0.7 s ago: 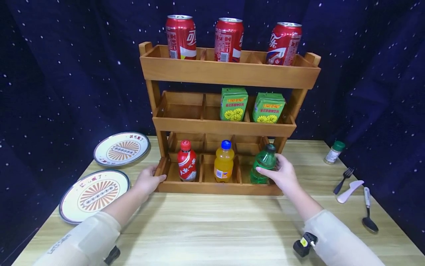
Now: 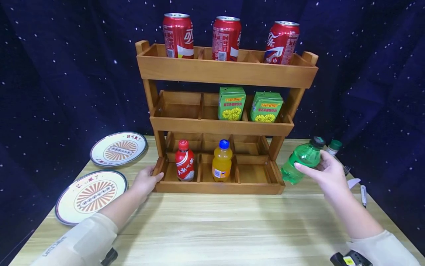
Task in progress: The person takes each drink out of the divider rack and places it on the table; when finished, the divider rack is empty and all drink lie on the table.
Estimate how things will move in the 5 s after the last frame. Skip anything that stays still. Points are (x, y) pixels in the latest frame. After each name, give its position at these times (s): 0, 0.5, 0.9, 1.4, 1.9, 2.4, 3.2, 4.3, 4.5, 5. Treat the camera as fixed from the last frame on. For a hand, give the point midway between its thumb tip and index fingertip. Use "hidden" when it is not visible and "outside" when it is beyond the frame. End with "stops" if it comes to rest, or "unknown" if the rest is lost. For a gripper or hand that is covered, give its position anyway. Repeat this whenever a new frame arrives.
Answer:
green soda bottle: (302, 161) (310, 170) (308, 171) (304, 168) stops
orange drink bottle with blue cap: (222, 162) (222, 162) (222, 162) (222, 162) (222, 162) (222, 162) (224, 162) (316, 182) (316, 185) (313, 186)
right hand: (294, 158) (303, 165) (301, 166) (299, 161) (293, 143) (226, 155) (218, 155) (310, 172) (310, 176) (306, 178)

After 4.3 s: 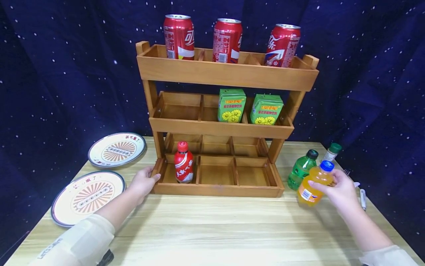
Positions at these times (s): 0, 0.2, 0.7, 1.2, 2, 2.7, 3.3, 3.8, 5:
red and white drink bottle: (184, 163) (184, 163) (184, 163) (184, 163) (184, 163) (184, 163) (186, 163) (226, 156) (287, 192)
right hand: (309, 175) (309, 179) (306, 180) (319, 161) (211, 156) (179, 160) (180, 160) (222, 153) (281, 185)

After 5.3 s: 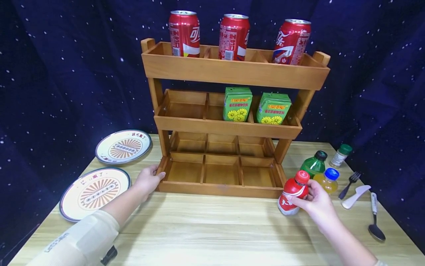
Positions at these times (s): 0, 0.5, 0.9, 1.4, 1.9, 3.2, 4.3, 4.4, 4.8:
green chrysanthemum tea carton: (274, 109) (274, 109) (274, 109) (274, 109) (274, 110) (286, 133) (264, 206) stops
right hand: (287, 186) (287, 187) (291, 175) (291, 121) (272, 105) (288, 129) (261, 197) (261, 197) (264, 191)

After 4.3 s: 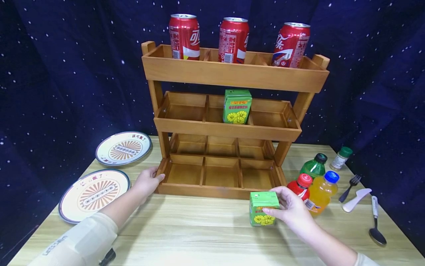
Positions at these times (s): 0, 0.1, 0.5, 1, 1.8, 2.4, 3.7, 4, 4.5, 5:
green chrysanthemum tea carton: (237, 107) (237, 107) (237, 107) (237, 107) (237, 108) (236, 112) (226, 204) (228, 203) stops
right hand: (260, 199) (260, 199) (263, 193) (270, 146) (241, 102) (237, 108) (226, 196) (229, 192) (234, 160) (320, 19)

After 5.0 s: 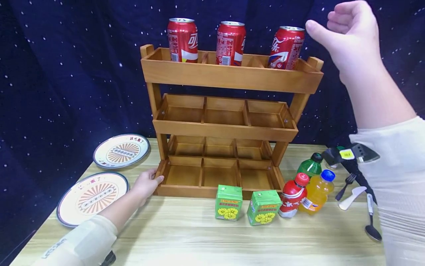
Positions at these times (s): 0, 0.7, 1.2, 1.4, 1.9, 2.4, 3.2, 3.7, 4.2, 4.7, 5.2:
red cola can: (286, 50) (286, 49) (299, 28) (285, 45) (207, 185) (195, 216) (195, 204) stops
red cola can: (230, 45) (230, 45) (230, 45) (230, 45) (230, 45) (230, 45) (230, 45) (230, 45) (230, 45) (230, 45) (242, 29)
right hand: (314, 23) (283, 43) (300, 14) (282, 37) (204, 178) (189, 209) (191, 194) (201, 149) (235, 31) (226, 42) (240, 24)

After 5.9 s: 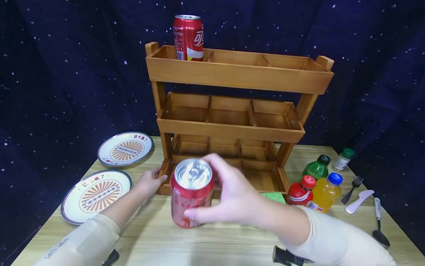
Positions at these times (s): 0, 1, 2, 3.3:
red cola can: hidden (164, 225) (166, 205) (166, 205)
red cola can: (189, 40) (189, 40) (189, 40) (196, 20)

